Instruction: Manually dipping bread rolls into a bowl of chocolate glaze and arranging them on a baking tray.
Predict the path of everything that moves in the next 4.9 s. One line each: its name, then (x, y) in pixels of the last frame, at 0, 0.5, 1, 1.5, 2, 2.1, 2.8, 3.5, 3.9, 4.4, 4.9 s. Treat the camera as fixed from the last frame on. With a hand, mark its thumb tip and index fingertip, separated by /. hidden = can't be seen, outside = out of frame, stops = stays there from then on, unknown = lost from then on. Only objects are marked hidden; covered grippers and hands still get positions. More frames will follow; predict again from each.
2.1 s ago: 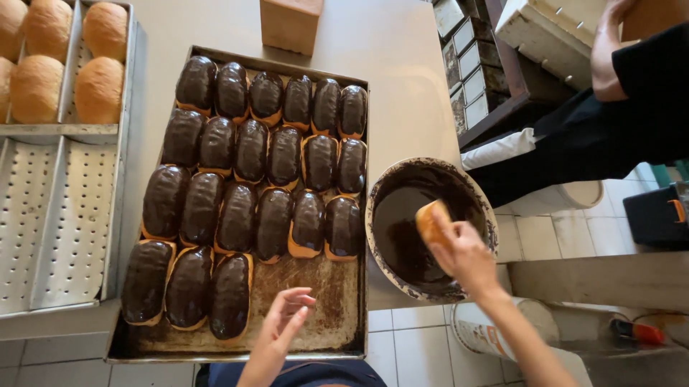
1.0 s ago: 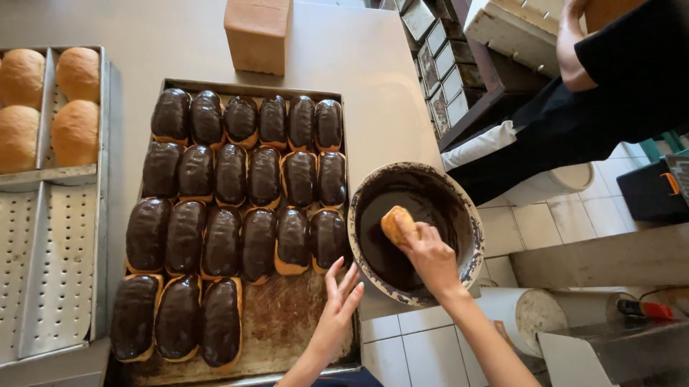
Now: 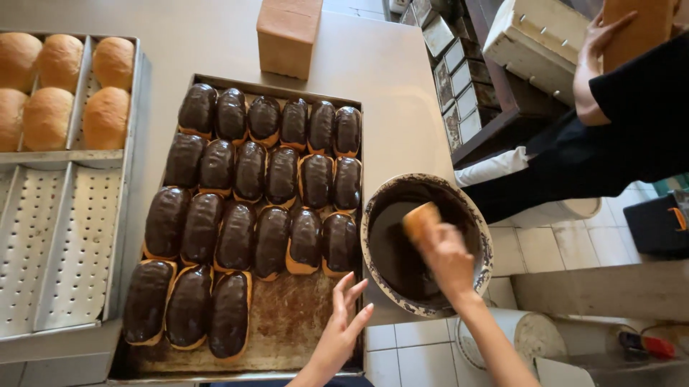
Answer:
oblong bread roll: (422, 224) (444, 238) (456, 237) (292, 320) (272, 315) (264, 315) (254, 302) stops
oblong bread roll: (113, 62) (113, 62) (113, 62) (113, 62) (113, 62) (113, 62) (113, 62) (113, 62) (113, 62) (145, 73) (146, 68)
left hand: (370, 308)/(355, 275) (346, 318)/(335, 281) (365, 359)/(377, 337) outside/(309, 362) outside/(289, 352) outside/(286, 351) outside/(261, 355) (160, 326)/(168, 296) (77, 235)/(85, 211) (161, 89)/(135, 73) (166, 80)/(134, 63)
right hand: (426, 234)/(437, 217) (455, 235)/(447, 222) (448, 243)/(440, 221) (313, 324)/(300, 322) (310, 322)/(299, 314) (306, 341)/(303, 322) (306, 351)/(322, 308) (237, 258)/(228, 237) (134, 131)/(154, 114) (135, 139)/(155, 114) (136, 128)/(171, 110)

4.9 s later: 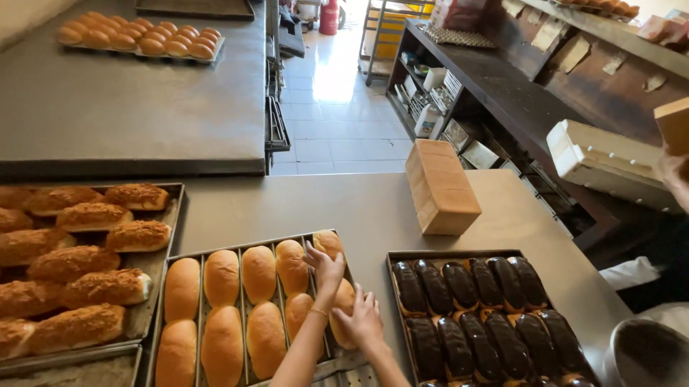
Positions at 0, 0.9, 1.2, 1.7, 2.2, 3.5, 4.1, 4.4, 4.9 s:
oblong bread roll: (343, 313) outside outside outside outside (672, 359) outside outside outside
oblong bread roll: (327, 248) (439, 377) outside outside outside outside outside outside outside
left hand: (339, 253)/(307, 244) (408, 364)/(425, 349) outside outside outside outside outside outside outside
right hand: (335, 311)/(359, 284) outside outside outside outside (640, 373)/(645, 334) (676, 381)/(656, 354) outside outside

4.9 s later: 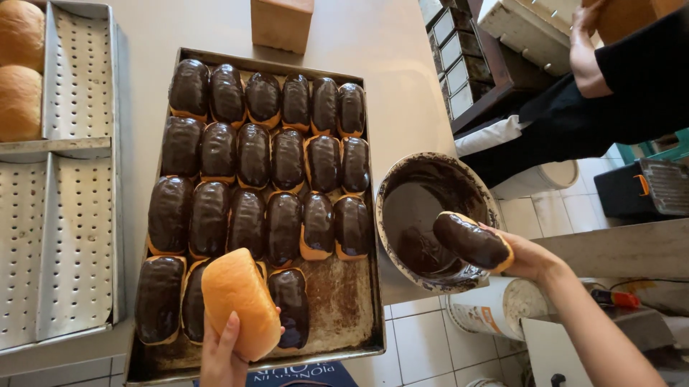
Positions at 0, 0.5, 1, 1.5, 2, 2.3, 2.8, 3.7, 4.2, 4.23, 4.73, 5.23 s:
oblong bread roll: (473, 241) (436, 225) (450, 212) (458, 205) (442, 216) (471, 204) (455, 224) (362, 325) (333, 312) (332, 313) (333, 314) (337, 309)
oblong bread roll: (241, 304) (268, 308) (275, 310) (267, 306) (263, 310) (266, 306) (280, 304) (231, 320) (213, 337) (212, 338) (217, 333) (225, 330)
left hand: (236, 317)/(227, 285) (265, 319)/(258, 288) (269, 323)/(262, 296) (262, 320)/(256, 285) (259, 321)/(248, 286) (262, 322)/(253, 288) (280, 316)/(273, 289) (223, 340)/(220, 304) (203, 359)/(203, 321) (202, 359)/(202, 322) (209, 354)/(209, 315) (216, 351)/(214, 312)
right hand: (483, 230)/(465, 233) (441, 228)/(441, 201) (434, 226)/(436, 199) (441, 219)/(445, 192) (434, 215)/(440, 195) (445, 208)/(455, 201) (457, 219)/(456, 202) (377, 314)/(364, 300) (350, 299)/(342, 288) (350, 298)/(342, 288) (350, 299)/(343, 296) (358, 301)/(357, 288)

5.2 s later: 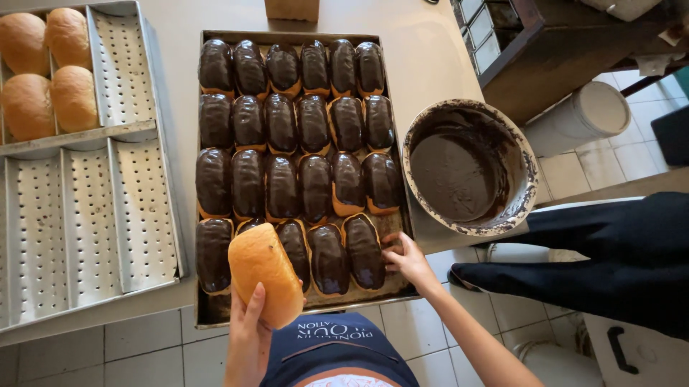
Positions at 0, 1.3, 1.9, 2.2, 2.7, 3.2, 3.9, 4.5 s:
oblong bread roll: (266, 275) (384, 268) (469, 275) (507, 204) (463, 165) (453, 167) (454, 170) (505, 187)
left hand: (260, 291)/(255, 262) (373, 266)/(370, 243) (454, 267)/(450, 225) (359, 271)/(348, 233) (325, 281)/(306, 246) (324, 281)/(307, 246) (321, 285)/(306, 249) (312, 293)/(302, 259)
right hand: (387, 254)/(385, 243) (570, 311)/(512, 285) (497, 282)/(471, 260) (532, 204)/(499, 194) (457, 174)/(476, 146) (446, 174)/(458, 143) (449, 168)/(462, 138) (501, 172)/(491, 190)

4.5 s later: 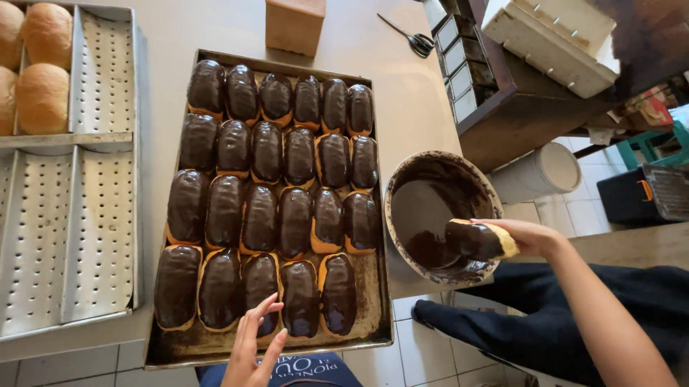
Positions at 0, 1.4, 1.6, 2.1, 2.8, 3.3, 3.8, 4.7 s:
oblong bread roll: (481, 239) (458, 208) (445, 210) (459, 208) (458, 212) (485, 194) (450, 286) (390, 324)
left hand: (283, 336)/(276, 298) (294, 325)/(295, 294) (297, 324)/(298, 295) (298, 322)/(300, 294) (303, 325)/(306, 296) (394, 320)/(403, 302) (397, 267)/(415, 265) (370, 273)/(385, 279)
right hand: (478, 224)/(468, 239) (442, 211)/(459, 198) (443, 217)/(445, 188) (448, 213)/(456, 198) (456, 211)/(478, 185) (493, 205)/(493, 196) (433, 301)/(471, 283) (375, 366)/(420, 348)

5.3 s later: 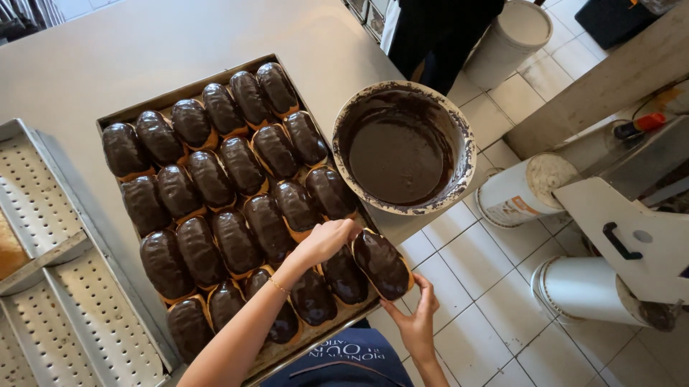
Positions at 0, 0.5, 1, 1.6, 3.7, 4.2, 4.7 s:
oblong bread roll: (381, 264) (380, 253) (376, 252) (376, 251) (349, 274) stops
right hand: (381, 303)/(411, 274) (381, 287)/(408, 259) (377, 287)/(413, 259) (384, 289)/(417, 260) unknown

